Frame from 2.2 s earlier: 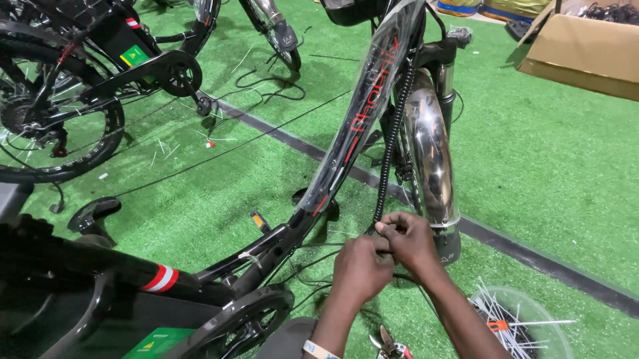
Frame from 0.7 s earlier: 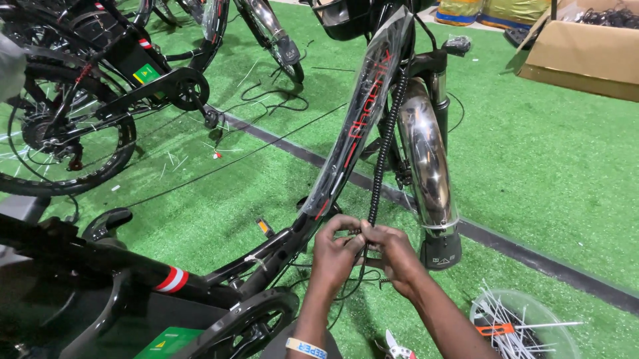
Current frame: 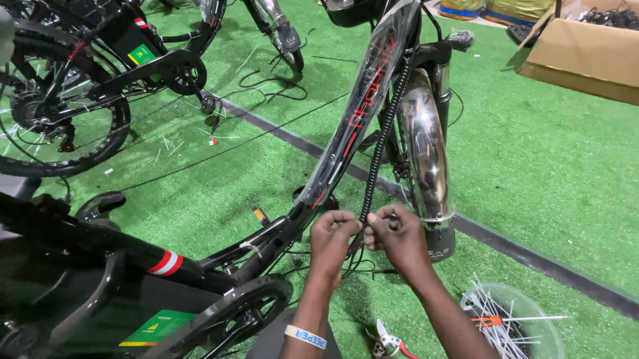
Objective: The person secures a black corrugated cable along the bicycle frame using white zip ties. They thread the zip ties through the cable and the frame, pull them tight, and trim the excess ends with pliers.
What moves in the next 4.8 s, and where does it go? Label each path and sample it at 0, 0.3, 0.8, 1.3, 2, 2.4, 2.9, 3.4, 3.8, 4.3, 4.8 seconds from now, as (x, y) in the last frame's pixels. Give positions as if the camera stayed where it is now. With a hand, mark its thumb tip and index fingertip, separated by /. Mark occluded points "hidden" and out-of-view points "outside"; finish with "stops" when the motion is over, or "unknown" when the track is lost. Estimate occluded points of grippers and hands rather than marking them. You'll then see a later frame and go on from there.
left hand: (354, 225)/(350, 219) (357, 223)/(351, 217) (346, 219)/(350, 213) (366, 227)/(369, 231) (358, 236)/(355, 233) (362, 226)/(359, 220) (353, 218)/(355, 226) (345, 215)/(347, 218) (361, 230)/(358, 222) (363, 240)/(362, 224) (360, 227)/(356, 222)
right hand: (371, 216)/(374, 218) (365, 224)/(371, 222) (355, 231)/(365, 224) (375, 227)/(377, 219) (371, 236)/(374, 227) (368, 217)/(363, 224) (363, 231)/(366, 215) (359, 230)/(367, 216) (371, 234)/(375, 222) (368, 231)/(366, 229) (375, 231)/(374, 229)

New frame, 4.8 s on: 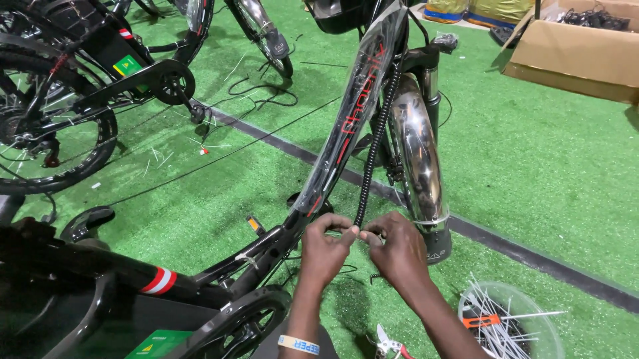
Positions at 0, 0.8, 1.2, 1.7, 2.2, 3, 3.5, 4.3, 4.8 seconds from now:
black corrugated cable: (374, 150) (372, 150) (375, 151) (379, 152) (375, 155) (375, 155) (373, 151) (371, 151) (349, 133)
left hand: (353, 233)/(349, 228) (350, 235)/(347, 230) (345, 231)/(349, 229) (354, 227)/(353, 237) (355, 238)/(353, 244) (352, 235)/(351, 234) (352, 233)/(351, 238) (320, 238)/(322, 233) (354, 155)/(340, 153)
right hand: (368, 236)/(368, 234) (350, 229)/(353, 238) (359, 224)/(358, 244) (363, 239)/(365, 230) (361, 244)/(361, 230) (367, 240)/(363, 240) (365, 237)/(360, 234) (344, 220)/(343, 216) (314, 216)/(316, 213)

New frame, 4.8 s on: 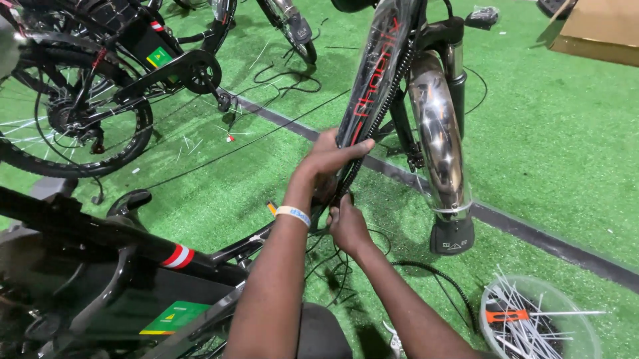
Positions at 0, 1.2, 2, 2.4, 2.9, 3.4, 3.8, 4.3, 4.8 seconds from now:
black corrugated cable: (369, 125) (379, 128) (371, 126) (368, 120) (366, 138) (367, 137) (368, 136) (365, 140) (367, 130)
left hand: (373, 147)/(360, 145) (361, 160)/(347, 179) (354, 156)/(333, 188) (347, 185)/(335, 180) (338, 201)/(334, 188) (333, 204)/(335, 189) (332, 212)/(333, 190) (342, 172)/(331, 199) (334, 202)/(331, 191)
right hand: (334, 209)/(337, 206) (341, 196)/(338, 184) (328, 209)/(328, 199) (309, 218)/(319, 203) (312, 266)/(316, 258) (354, 198)/(353, 192) (341, 194)/(343, 190) (339, 193)/(341, 187) (327, 211)/(333, 193)

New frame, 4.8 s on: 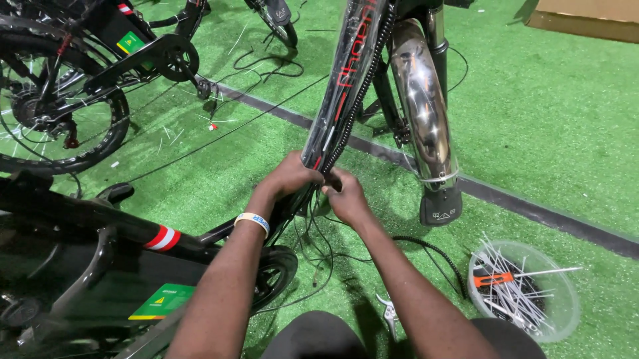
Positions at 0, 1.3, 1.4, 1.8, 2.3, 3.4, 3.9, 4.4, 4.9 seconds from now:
black corrugated cable: (354, 110) (349, 128) (345, 130) (348, 124) (358, 123) (370, 121) stops
white zip tie: hidden hidden hidden (484, 210) (369, 188) (363, 190) (365, 197) (356, 200) (359, 201)
left hand: (326, 181)/(323, 172) (324, 181)/(319, 173) (321, 181)/(317, 173) (323, 157)/(317, 166) (334, 145)/(320, 170) (336, 145)/(317, 171) (343, 152)/(319, 174) (338, 149)/(317, 174) (338, 149)/(317, 175)
right hand: (320, 191)/(325, 173) (467, 251)/(478, 248) (475, 252)/(478, 251) (529, 227)/(529, 228) (401, 191)/(397, 198) (398, 193)/(391, 196) (338, 184)/(339, 183) (332, 181)/(332, 179) (336, 177)/(336, 177)

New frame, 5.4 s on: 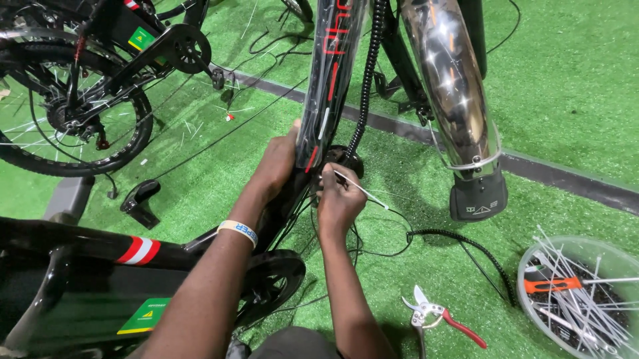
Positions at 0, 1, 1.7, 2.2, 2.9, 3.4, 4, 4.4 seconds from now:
black corrugated cable: (366, 90) (366, 90) (367, 86) (366, 87) (365, 80) (349, 81) (350, 79) (354, 76)
white zip tie: (357, 186) (346, 172) (339, 192) (342, 195) (342, 188) (345, 176) (347, 175) (346, 170)
left hand: (300, 124)/(315, 159) (302, 139)/(298, 139) (327, 161)/(330, 161) (329, 163)/(327, 167) (319, 131)/(331, 143) (318, 204)/(321, 185) (319, 198)/(317, 186) (319, 196)/(317, 184)
right hand: (326, 169)/(327, 167) (370, 174)/(371, 170) (350, 175)/(354, 166) (351, 176)/(353, 167) (358, 176)/(360, 167) (360, 179)/(360, 175) (380, 175)/(380, 175) (372, 171)/(377, 169)

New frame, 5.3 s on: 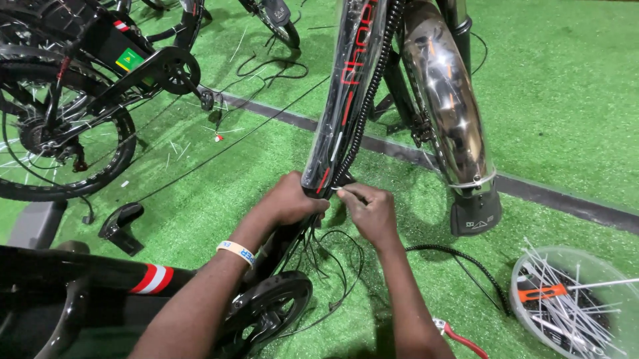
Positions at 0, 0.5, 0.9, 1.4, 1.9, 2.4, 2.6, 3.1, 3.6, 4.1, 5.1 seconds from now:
black corrugated cable: (366, 108) (372, 107) (368, 108) (366, 114) (364, 119) (381, 102) (379, 104) (376, 108) (378, 100) (376, 87) (379, 100)
white zip tie: (338, 188) (342, 187) (337, 191) (337, 191) (337, 194) (346, 194) (345, 193) (342, 197) (344, 191) (344, 183) (368, 196)
left hand: (327, 209)/(320, 209) (328, 210)/(322, 208) (342, 201)/(326, 171) (331, 204)/(322, 198) (328, 205)/(320, 199) (342, 208)/(324, 194) (338, 209)/(325, 191) (336, 203)/(330, 183) (346, 197)/(333, 184) (338, 165)/(337, 181) (328, 212)/(307, 199)
right hand: (342, 193)/(341, 193) (346, 188)/(343, 189) (342, 202)/(336, 192) (347, 192)/(342, 188) (341, 194)/(337, 195) (349, 198)/(345, 190) (350, 198)/(346, 203) (356, 205)/(343, 201) (345, 194)/(344, 199) (356, 187)/(352, 191) (384, 201)/(392, 208)

